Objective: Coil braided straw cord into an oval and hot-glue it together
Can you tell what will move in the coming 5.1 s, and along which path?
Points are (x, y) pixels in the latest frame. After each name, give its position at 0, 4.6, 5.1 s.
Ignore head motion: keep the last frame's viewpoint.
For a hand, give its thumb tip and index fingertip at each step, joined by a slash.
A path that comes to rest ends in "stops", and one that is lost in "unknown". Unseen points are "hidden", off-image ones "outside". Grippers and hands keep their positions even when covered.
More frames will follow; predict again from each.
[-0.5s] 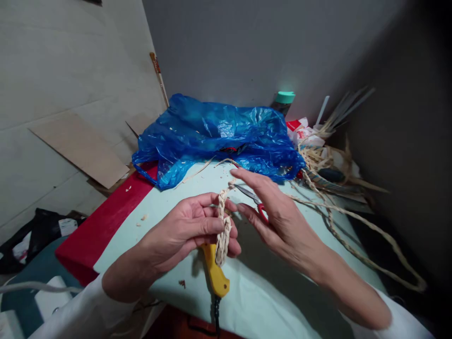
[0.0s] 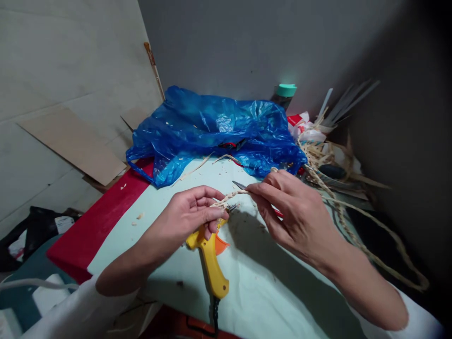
yellow hot glue gun: (208, 250) hidden (269, 232)
braided straw cord: (226, 201) (210, 191) (211, 191)
left hand: (229, 211)/(225, 203) (199, 195)/(205, 200) (200, 195)/(205, 202)

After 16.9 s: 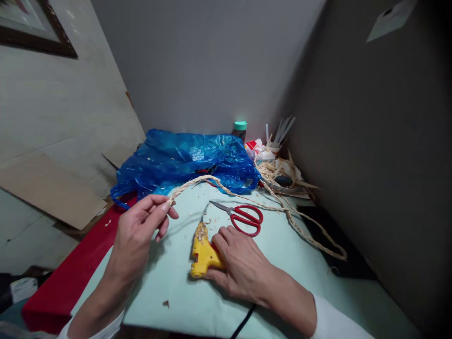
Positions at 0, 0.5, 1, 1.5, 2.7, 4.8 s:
braided straw cord: (177, 193) (185, 199) (195, 188) (209, 188) (209, 198) (207, 190)
left hand: (173, 202)/(172, 205) (190, 199)/(190, 201) (202, 185)/(199, 184) (211, 188)/(204, 192) (215, 197)/(217, 198) (214, 192)/(211, 193)
right hand: (209, 271)/(216, 255) (251, 184)/(238, 167) (241, 191)/(242, 199) (211, 197)/(214, 205) (216, 205)/(214, 208) (265, 176)/(268, 171)

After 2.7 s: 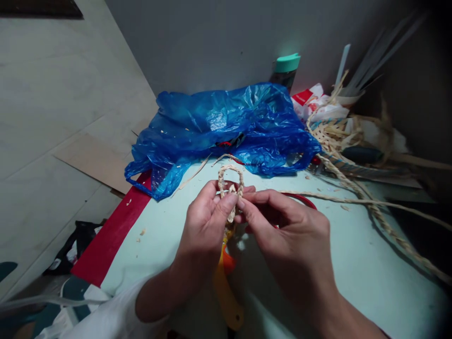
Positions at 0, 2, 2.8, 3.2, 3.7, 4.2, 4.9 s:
braided straw cord: (230, 188) (225, 178) (228, 188) (228, 189) (232, 192) (234, 193) (235, 194)
dried straw husk strip: (388, 146) hidden (396, 112) (369, 131) (347, 110) (367, 108) (386, 107)
left hand: (240, 188)/(243, 189) (238, 182)/(233, 182) (235, 187)/(235, 179) (234, 188)/(232, 178) (237, 191)/(231, 181) (238, 192)/(237, 181) (241, 196)/(239, 184)
right hand: (241, 200)/(238, 204) (322, 146)/(329, 138) (375, 93)/(372, 97) (339, 124)/(344, 117) (339, 109)/(347, 100) (366, 122)/(374, 112) (335, 160)/(338, 152)

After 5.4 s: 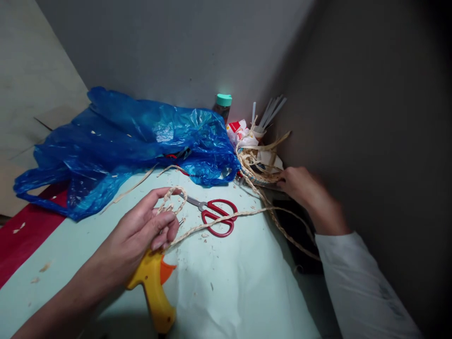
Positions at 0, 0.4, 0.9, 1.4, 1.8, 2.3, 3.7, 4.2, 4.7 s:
braided straw cord: (172, 202) (166, 200) (164, 200) (130, 186) (121, 184) (120, 184) (182, 218) (179, 224) (178, 217)
left hand: (173, 205)/(178, 196) (173, 201)/(175, 196) (172, 202)/(171, 197) (142, 190)/(142, 183) (133, 188)/(132, 179) (131, 188)/(131, 178) (184, 219)/(184, 219) (181, 221)/(180, 225) (175, 218)/(173, 218)
right hand: (273, 180)/(276, 174) (271, 194)/(275, 188) (271, 196)/(274, 189) (258, 176)/(259, 170) (261, 174)/(264, 169) (264, 151)/(262, 156) (207, 215)/(199, 215) (209, 215)/(203, 217) (207, 210)/(205, 211)

